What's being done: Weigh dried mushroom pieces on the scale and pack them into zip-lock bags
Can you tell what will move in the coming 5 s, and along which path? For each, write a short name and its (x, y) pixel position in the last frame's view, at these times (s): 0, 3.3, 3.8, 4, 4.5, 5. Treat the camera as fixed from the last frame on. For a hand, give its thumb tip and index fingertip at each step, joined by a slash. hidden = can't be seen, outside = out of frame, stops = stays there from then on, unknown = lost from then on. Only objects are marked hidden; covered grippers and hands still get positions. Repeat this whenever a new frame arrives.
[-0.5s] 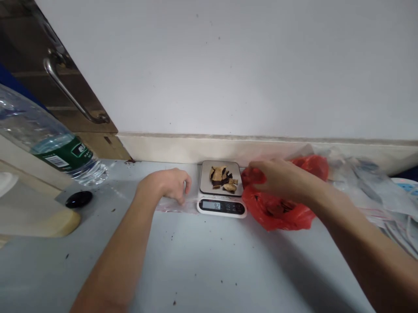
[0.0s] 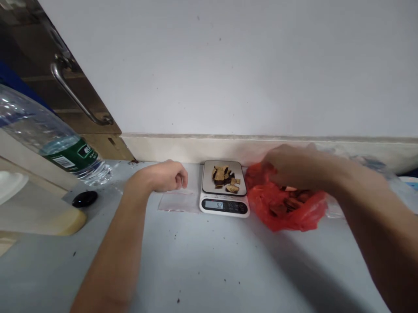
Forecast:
red plastic bag of dried mushrooms: (286, 200) (293, 190) stops
clear zip-lock bag: (180, 197) (191, 183) (192, 183) (191, 183) (189, 183) (192, 180)
left hand: (169, 189)/(181, 191) (188, 199)/(200, 155) (188, 200)/(201, 156) (186, 202)/(201, 157) (183, 199)/(198, 164) (184, 196)/(195, 165)

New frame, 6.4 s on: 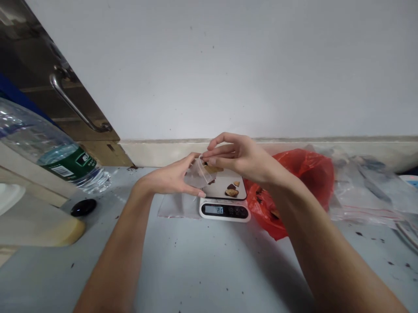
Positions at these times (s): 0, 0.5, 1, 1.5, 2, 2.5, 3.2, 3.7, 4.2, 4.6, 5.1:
clear zip-lock bag: (198, 176) (195, 169) (197, 174) (193, 183) (193, 191) (188, 180) (187, 175) (218, 171) (226, 180) (218, 179) (217, 185)
bunch of dried mushroom pieces: (210, 162) hidden hidden hidden hidden hidden hidden (228, 188) (227, 199) (215, 199) (216, 200)
few leftover dried mushroom pieces: (232, 190) (232, 190) (230, 189) (229, 188) (224, 186) (224, 188) (193, 174) hidden hidden hidden hidden
left hand: (210, 195)/(208, 162) (207, 192)/(205, 155) (203, 197)/(200, 158) (196, 202)/(199, 167) (192, 209)/(200, 174) (188, 198)/(190, 163) (187, 193)/(195, 162) (193, 181)/(195, 173) (211, 159)/(206, 171) (202, 155)/(202, 169) (212, 159)/(215, 171)
right hand: (207, 160)/(209, 153) (227, 170)/(227, 164) (229, 193)/(222, 185) (233, 190)/(223, 187) (231, 182)/(226, 176) (218, 180)/(215, 168) (206, 170)/(193, 161) (218, 142)/(242, 147) (238, 162)/(258, 164) (237, 158)/(245, 152) (210, 164)/(223, 173)

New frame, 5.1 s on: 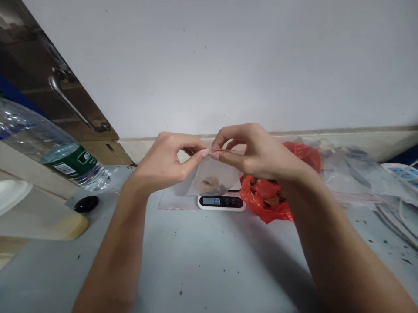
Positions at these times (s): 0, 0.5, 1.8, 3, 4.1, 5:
clear zip-lock bag: (212, 174) (208, 174) (200, 169) (216, 170) (340, 129) hidden
bunch of dried mushroom pieces: (211, 185) (207, 186) (194, 180) (214, 184) hidden hidden
left hand: (207, 150)/(210, 162) (202, 150)/(204, 160) (198, 149)/(195, 157) (201, 147)/(200, 154) (266, 148)/(278, 152) (252, 187)/(244, 198)
right hand: (204, 154)/(217, 163) (212, 155)/(220, 162) (214, 157)/(225, 163) (225, 152)/(232, 158) (300, 136)/(273, 129) (289, 159)/(277, 166)

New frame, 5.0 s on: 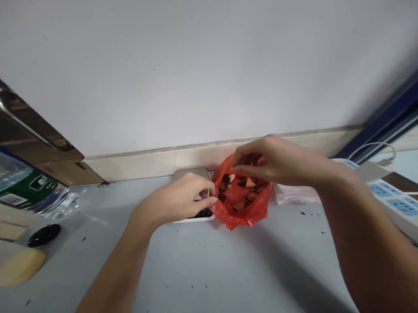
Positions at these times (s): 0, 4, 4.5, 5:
bunch of dried mushroom pieces: hidden (229, 179) (229, 182) (215, 182)
left hand: (212, 199)/(207, 210) (209, 200)/(212, 205) (197, 194)/(208, 181) (170, 200)/(176, 181)
right hand: (240, 169)/(233, 176) (227, 187)/(230, 190) (228, 193)/(222, 190) (208, 197)/(209, 186)

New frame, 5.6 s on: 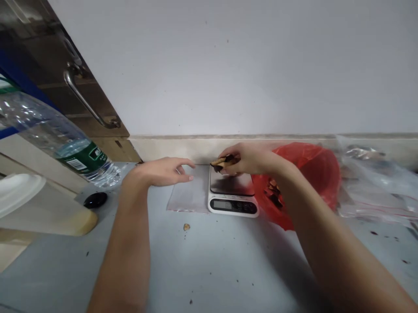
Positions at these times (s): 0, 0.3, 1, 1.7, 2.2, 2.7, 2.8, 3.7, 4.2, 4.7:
clear zip-lock bag: (188, 195) (188, 195) (188, 195) (188, 195) (188, 195) (188, 195) (188, 195) (188, 195) (192, 198) (188, 179)
bunch of dried mushroom pieces: (223, 162) (226, 171) (236, 169) (267, 150) (321, 155) (243, 164) (237, 172) stops
left hand: (194, 178)/(191, 169) (192, 194)/(193, 195) (184, 227)/(185, 228) (285, 199)/(284, 202) (273, 170)/(271, 179) (208, 173)/(202, 176) (208, 175)/(203, 176) (199, 190)/(197, 184) (189, 208)/(193, 200) (188, 180)/(187, 179)
right hand: (222, 171)/(217, 168) (229, 179)/(222, 175) (243, 174)/(233, 168) (259, 159)/(263, 159) (309, 164)/(297, 163) (242, 170)/(234, 173) (241, 170)/(230, 175) (281, 167)/(275, 170) (265, 164)/(256, 166) unknown

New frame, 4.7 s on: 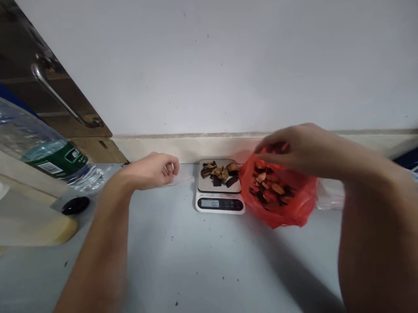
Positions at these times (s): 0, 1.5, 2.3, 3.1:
clear zip-lock bag: (174, 180) (201, 166) (195, 166) (204, 175)
left hand: (173, 182)/(172, 180) (213, 189)/(214, 124) (198, 183)/(199, 150) (206, 190)/(209, 158)

